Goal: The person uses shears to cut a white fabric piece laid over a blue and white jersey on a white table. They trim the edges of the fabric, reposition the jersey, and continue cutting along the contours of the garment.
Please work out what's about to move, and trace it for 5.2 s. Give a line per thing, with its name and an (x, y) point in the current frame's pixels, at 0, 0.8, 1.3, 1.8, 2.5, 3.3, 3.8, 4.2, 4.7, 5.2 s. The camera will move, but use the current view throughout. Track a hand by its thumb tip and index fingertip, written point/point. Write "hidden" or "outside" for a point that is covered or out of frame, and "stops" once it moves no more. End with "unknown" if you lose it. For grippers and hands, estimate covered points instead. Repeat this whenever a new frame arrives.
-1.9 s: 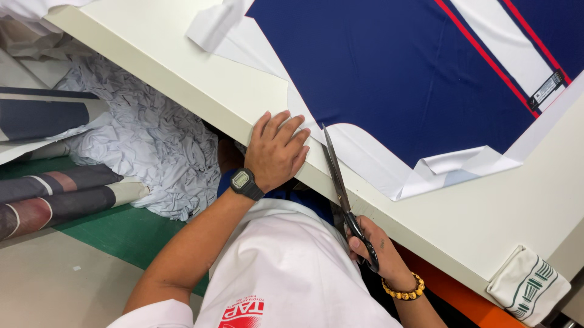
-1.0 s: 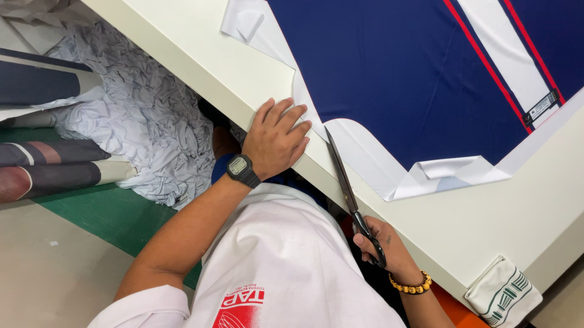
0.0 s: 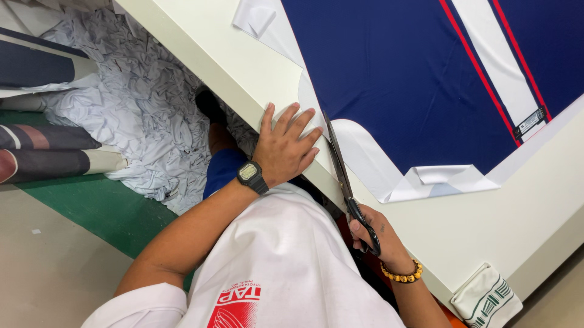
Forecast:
black-handled fabric shears: (348, 191) (347, 191) (347, 179) (344, 173) (342, 173) (339, 157) (338, 148) (335, 138) stops
navy jersey panel with white fabric border: (449, 59) (446, 58) (446, 49) (446, 47) (444, 43) (444, 39) (446, 33) (443, 29) stops
right hand: (351, 219)/(353, 228) (347, 221)/(354, 228) (353, 210)/(354, 218) (344, 201)/(350, 211) (341, 199)/(348, 211) (337, 184)/(338, 190) (340, 172)/(343, 186) (338, 165)/(342, 178) stops

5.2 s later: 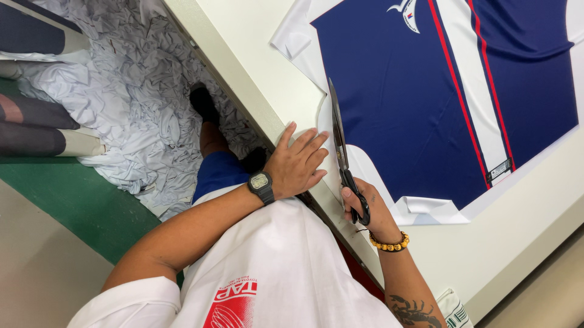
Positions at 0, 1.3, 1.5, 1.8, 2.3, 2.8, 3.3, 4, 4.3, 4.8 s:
black-handled fabric shears: (344, 160) (341, 139) (341, 137) (340, 136) (336, 137) (336, 124) (335, 121) (332, 108) (331, 104) (330, 104)
navy jersey panel with white fabric border: (461, 84) (459, 65) (459, 64) (458, 62) (451, 63) (453, 66) (450, 59) (445, 55) stops
left hand: (324, 173)/(324, 150) (324, 170)/(323, 149) (324, 170)/(323, 148) (324, 170)/(323, 148) (322, 143)/(325, 114) (310, 112)/(308, 78) (310, 111)/(306, 76) stops
right hand: (342, 187)/(343, 198) (347, 165)/(345, 180) (344, 162)/(345, 177) (341, 161)/(344, 177) (339, 160)/(345, 176) (338, 146)/(343, 166) (335, 144)/(340, 162) (336, 129)/(341, 150) (336, 127)/(340, 146) (332, 127)/(337, 145)

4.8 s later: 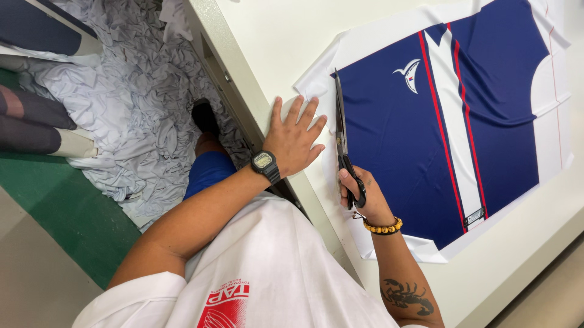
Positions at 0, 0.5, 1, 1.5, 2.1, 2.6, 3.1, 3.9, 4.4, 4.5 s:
black-handled fabric shears: (342, 147) (341, 144) (341, 143) (344, 153) (351, 152) (351, 149) (350, 139) (352, 137) stops
navy jersey panel with white fabric border: (452, 125) (454, 123) (447, 119) (443, 133) (448, 136) (442, 145) (437, 144) (437, 143) (440, 142) (443, 143)
left hand: (322, 147)/(323, 116) (325, 129)/(326, 102) (277, 50)/(270, 45) (288, 107)/(285, 103) (293, 121)/(280, 119) (291, 113)/(275, 75) stops
right hand: (341, 168)/(342, 185) (346, 165)/(340, 181) (349, 165)/(348, 180) (354, 176)/(353, 188) (369, 177)/(363, 184) (363, 176)/(364, 180) (367, 164)/(366, 168) (367, 162)/(370, 164) (369, 157)/(373, 161) (369, 158)/(375, 161)

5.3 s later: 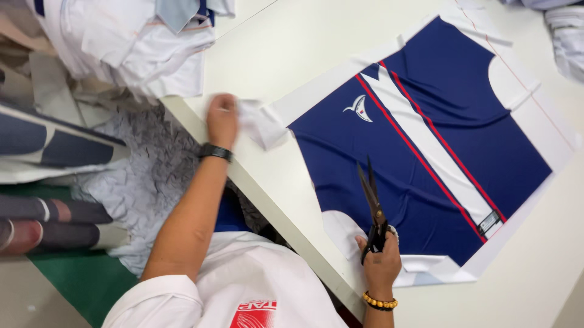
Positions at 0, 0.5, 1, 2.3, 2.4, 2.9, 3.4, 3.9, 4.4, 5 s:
black-handled fabric shears: (376, 212) (380, 244) (306, 219) (191, 157) (191, 157) (192, 160) (208, 145) (212, 140) (219, 137) (234, 131)
navy jersey panel with white fabric border: (427, 150) (411, 124) (387, 109) (336, 135) (336, 135) (336, 128) (346, 120) (344, 120) (350, 112) hidden
left hand: (234, 94)/(234, 94) (228, 149)/(235, 134) (202, 133)/(227, 116) (198, 124)/(208, 119) stops
right hand: (355, 237)/(381, 233) (348, 256)/(375, 264) (255, 224)/(281, 240) (154, 160)/(143, 180) (155, 159)/(144, 179) (157, 161)/(146, 183) (181, 151)/(166, 171) (188, 143)/(171, 166) (199, 144)/(179, 159) (214, 134)/(196, 155)

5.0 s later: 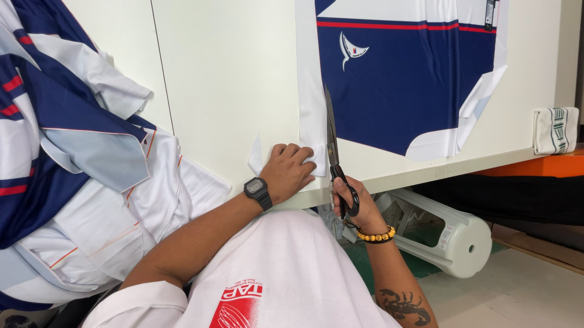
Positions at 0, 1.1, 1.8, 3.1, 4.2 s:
black-handled fabric shears: (334, 157) (330, 141) (328, 137) (327, 120) (330, 78)
navy jersey panel with white fabric border: hidden (406, 38) (402, 33) (405, 26) (409, 12)
right hand: (336, 177)/(335, 194) (335, 160)/(329, 179) (326, 157)/(330, 177) (332, 134)/(328, 155) (339, 91)/(331, 117)

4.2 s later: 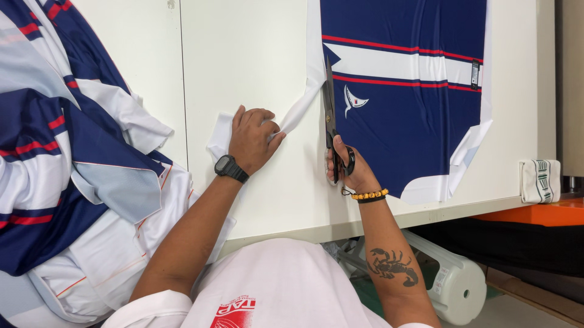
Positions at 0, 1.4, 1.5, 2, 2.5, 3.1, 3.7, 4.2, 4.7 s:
black-handled fabric shears: (331, 123) (331, 96) (331, 92) (330, 87) (329, 77) (328, 66) (329, 53) (331, 39) (331, 31)
navy jersey panel with white fabric border: (403, 75) (407, 69) (407, 66) (408, 64) (407, 63) (406, 61) (409, 55) stops
left hand: (282, 137)/(276, 135) (261, 128)/(256, 127) (260, 128)/(255, 126) (258, 125)/(252, 124) (248, 123)/(242, 122) (235, 115)/(228, 114) (227, 108)/(220, 106) (223, 103)/(216, 103) (221, 103)/(215, 103)
right hand: (339, 136)/(331, 158) (340, 100)/(333, 125) (339, 97)/(333, 123) (339, 90)/(332, 117) (338, 80)/(332, 107) (336, 69)/(332, 97) (333, 57)/(333, 83) (337, 39)/(333, 70) (339, 29)/(334, 63)

